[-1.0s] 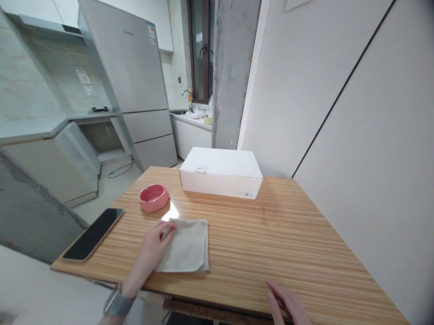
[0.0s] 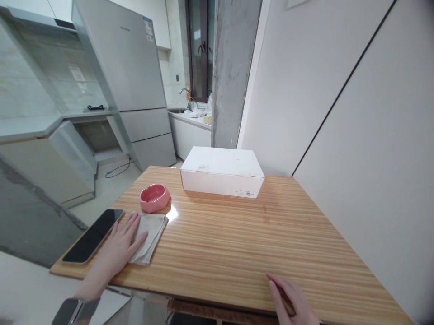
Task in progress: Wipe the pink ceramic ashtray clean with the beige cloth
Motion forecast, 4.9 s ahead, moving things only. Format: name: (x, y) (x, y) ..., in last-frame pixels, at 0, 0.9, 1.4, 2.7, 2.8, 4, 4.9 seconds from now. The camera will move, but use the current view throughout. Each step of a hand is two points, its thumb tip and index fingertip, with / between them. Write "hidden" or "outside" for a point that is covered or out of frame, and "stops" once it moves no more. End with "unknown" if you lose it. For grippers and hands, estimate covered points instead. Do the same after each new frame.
left hand: (141, 235)/(143, 218) (222, 254)/(221, 267) (224, 255)/(225, 266) stops

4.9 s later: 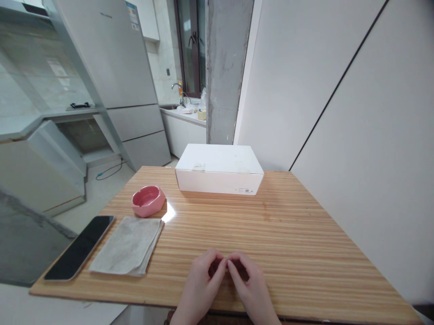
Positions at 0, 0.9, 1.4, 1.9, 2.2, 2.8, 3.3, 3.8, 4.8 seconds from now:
beige cloth: (128, 246) (128, 246) (128, 246) (128, 246) (128, 246) (128, 246) (128, 246) (128, 246) (143, 243)
pink ceramic ashtray: (149, 201) (149, 201) (149, 201) (149, 200) (148, 200) (207, 207) (223, 205) stops
left hand: (226, 259)/(229, 270) (226, 259)/(228, 270) (215, 256)/(216, 264) (157, 203)/(130, 190) (157, 203)/(135, 192) (212, 214)/(199, 193) (228, 213)/(214, 190) (229, 216)/(209, 188) (156, 243)/(160, 239)
right hand: (228, 261)/(224, 266) (228, 261)/(224, 266) (228, 261)/(225, 268) (228, 262)/(227, 269) (228, 262)/(226, 268) (229, 261)/(228, 268) (229, 262)/(228, 270) (230, 262)/(228, 268) (233, 253)/(229, 254)

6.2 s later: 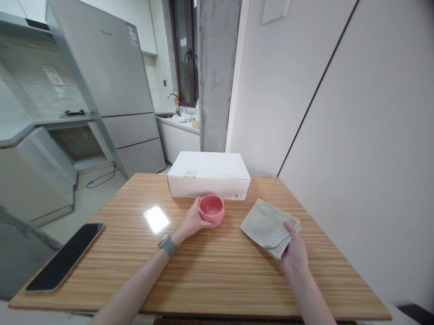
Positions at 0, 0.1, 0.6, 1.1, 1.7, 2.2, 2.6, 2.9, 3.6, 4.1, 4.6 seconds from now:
beige cloth: (269, 227) (269, 217) (225, 200) (220, 201) (222, 203) (226, 203) (223, 206) (220, 205) (220, 203) (217, 207) (215, 204)
left hand: (218, 227)/(210, 198) (218, 224)/(209, 199) (222, 226)/(210, 195) (220, 218)/(209, 192) (215, 216)/(212, 197) (209, 206)/(208, 194) (204, 199)/(219, 205) (204, 201)/(214, 206) (204, 202)/(216, 204) (201, 197)/(213, 202) (201, 196)/(210, 203)
right hand: (282, 224)/(278, 217) (277, 213)/(274, 205) (226, 214)/(223, 198) (224, 222)/(218, 204) (220, 230)/(211, 216) (225, 226)/(216, 218) (220, 235)/(213, 221) (218, 232)/(211, 218) (219, 225)/(210, 221) (217, 237)/(209, 222) (206, 226)/(208, 219)

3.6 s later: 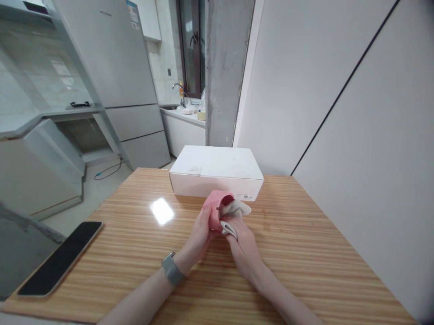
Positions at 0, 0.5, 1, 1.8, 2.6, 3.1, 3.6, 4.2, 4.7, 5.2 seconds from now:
beige cloth: (233, 215) (230, 218) (229, 217) (227, 229) (226, 236) (229, 234) (231, 236) (234, 229) (232, 238) (236, 230)
pink ceramic ashtray: (218, 209) (214, 213) (214, 212) (224, 216) (221, 222) (225, 221) (225, 220) (225, 220) (228, 222) (231, 218)
right hand: (227, 232)/(217, 226) (224, 244)/(215, 226) (212, 232)/(214, 223) (215, 222)/(217, 238) (217, 231)/(221, 245) (222, 218)/(225, 234) (224, 221)/(226, 237) (230, 215)/(232, 230) (221, 221)/(227, 238) (233, 206)/(233, 219)

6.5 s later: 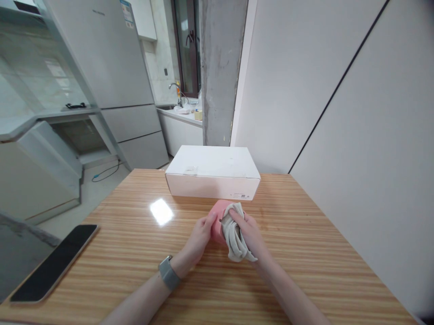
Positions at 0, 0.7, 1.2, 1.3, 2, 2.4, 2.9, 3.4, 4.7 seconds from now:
beige cloth: (235, 235) (226, 244) (232, 238) (233, 239) (229, 240) (234, 238) (228, 244) hidden (233, 237)
pink ceramic ashtray: (223, 222) (221, 228) (221, 225) (221, 225) (220, 227) (222, 226) (219, 230) (221, 226) (222, 225)
right hand: (228, 208)/(232, 222) (217, 219)/(221, 235) (226, 213)/(228, 229) (228, 213)/(230, 229) (223, 215)/(225, 229) (227, 214)/(231, 229) (218, 221)/(223, 239) unknown

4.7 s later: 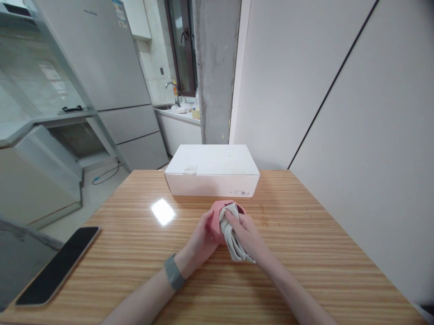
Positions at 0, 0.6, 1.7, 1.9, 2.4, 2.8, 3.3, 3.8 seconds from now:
beige cloth: (233, 234) (232, 240) (235, 236) (229, 245) (229, 242) (231, 237) (232, 242) (229, 239)
left hand: (215, 208)/(230, 208) (216, 207)/(233, 215) (220, 213)/(233, 213) (215, 208)/(233, 215) (217, 209)/(233, 215) (215, 210)/(231, 211) (216, 214)/(229, 220) (216, 209)/(229, 212)
right hand: (224, 210)/(231, 229) (220, 221)/(227, 240) (228, 209)/(231, 227) (219, 220)/(225, 241) (220, 216)/(225, 235) (228, 209)/(229, 226) (223, 217)/(231, 236) (223, 214)/(226, 231)

